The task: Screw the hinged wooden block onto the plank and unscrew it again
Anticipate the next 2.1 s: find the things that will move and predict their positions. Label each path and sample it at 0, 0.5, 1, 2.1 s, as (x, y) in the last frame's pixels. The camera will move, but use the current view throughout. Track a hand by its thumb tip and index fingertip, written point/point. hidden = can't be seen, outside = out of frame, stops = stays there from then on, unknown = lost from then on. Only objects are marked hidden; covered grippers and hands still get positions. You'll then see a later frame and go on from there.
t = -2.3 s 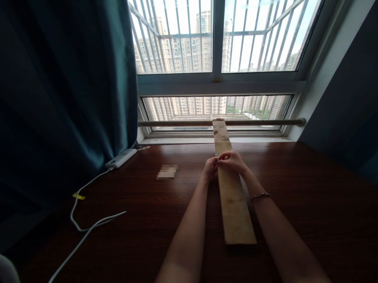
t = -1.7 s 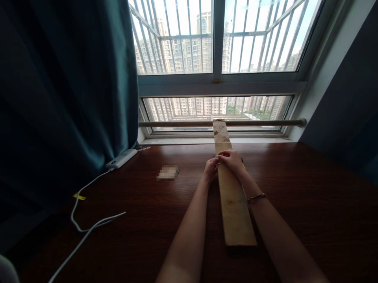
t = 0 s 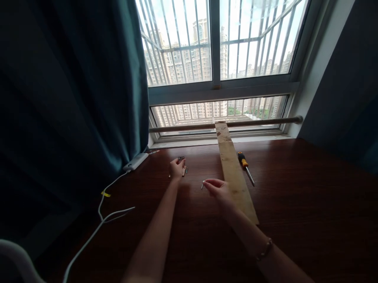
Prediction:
small metal hinge: (181, 160) (177, 171) stops
small metal screw: (203, 186) (194, 198) (206, 187) hidden
left hand: (186, 160)/(184, 163) (180, 170)/(177, 170) (193, 166)/(198, 168) (191, 169)/(191, 169)
right hand: (203, 183)/(203, 182) (194, 198)/(195, 199) (206, 184)/(206, 184) (216, 177)/(219, 174)

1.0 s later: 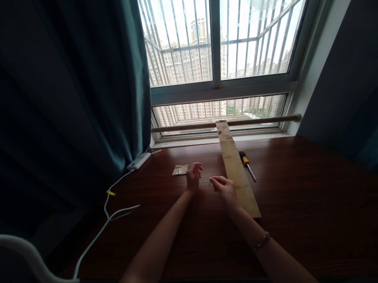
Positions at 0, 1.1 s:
right hand: (210, 180)/(210, 180) (220, 173)/(222, 170)

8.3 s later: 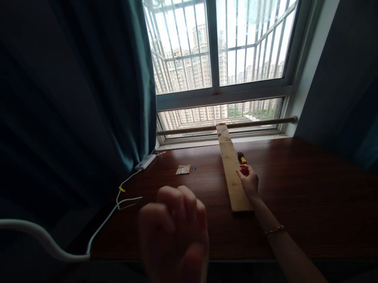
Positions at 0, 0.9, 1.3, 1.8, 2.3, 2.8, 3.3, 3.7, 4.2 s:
long wooden plank: (232, 167) (233, 167) (231, 167) (231, 162) (203, 158) (164, 165) (164, 164) (164, 163) (165, 161)
black and yellow screwdriver: (243, 160) (243, 160) (243, 160) (243, 160) (243, 160) (244, 162) (233, 161) (223, 168) (221, 182)
left hand: (202, 233)/(176, 224) (221, 180)/(219, 179) (218, 176)/(218, 178) (223, 171)/(226, 177) (191, 170)/(191, 176) (156, 176)/(154, 181) (156, 175)/(154, 178) (156, 172)/(153, 176) (158, 168)/(153, 169)
right hand: (236, 169)/(239, 167) (239, 173)/(238, 182) (237, 173)/(237, 180) (236, 172)/(234, 177) (242, 170)/(240, 170) (248, 177)/(245, 177) (252, 169)/(252, 167) (249, 170)/(248, 167) (243, 170)/(241, 169)

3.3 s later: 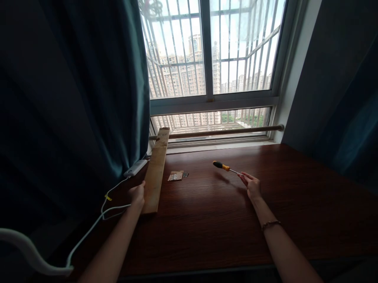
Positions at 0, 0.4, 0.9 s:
black and yellow screwdriver: (225, 167) (216, 174) (213, 188)
left hand: (147, 182)/(144, 186) (147, 179)/(144, 184) (150, 175)/(144, 176)
right hand: (243, 175)/(243, 173) (240, 176)/(239, 173) (235, 177)/(233, 175)

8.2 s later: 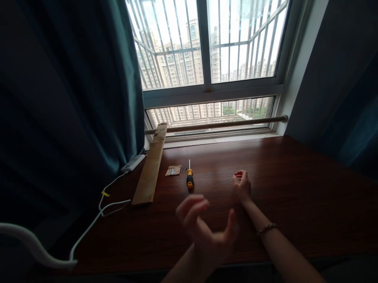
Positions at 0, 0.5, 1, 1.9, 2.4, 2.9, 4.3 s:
left hand: (221, 199)/(208, 185) (218, 176)/(219, 171) (225, 180)/(219, 168) (227, 181)/(222, 167) (227, 180)/(229, 178) (226, 179)/(229, 179) (223, 178)/(226, 186)
right hand: (234, 175)/(237, 174) (224, 181)/(219, 171) (222, 185)/(219, 171) (222, 186)/(217, 171) (221, 187)/(215, 174) stops

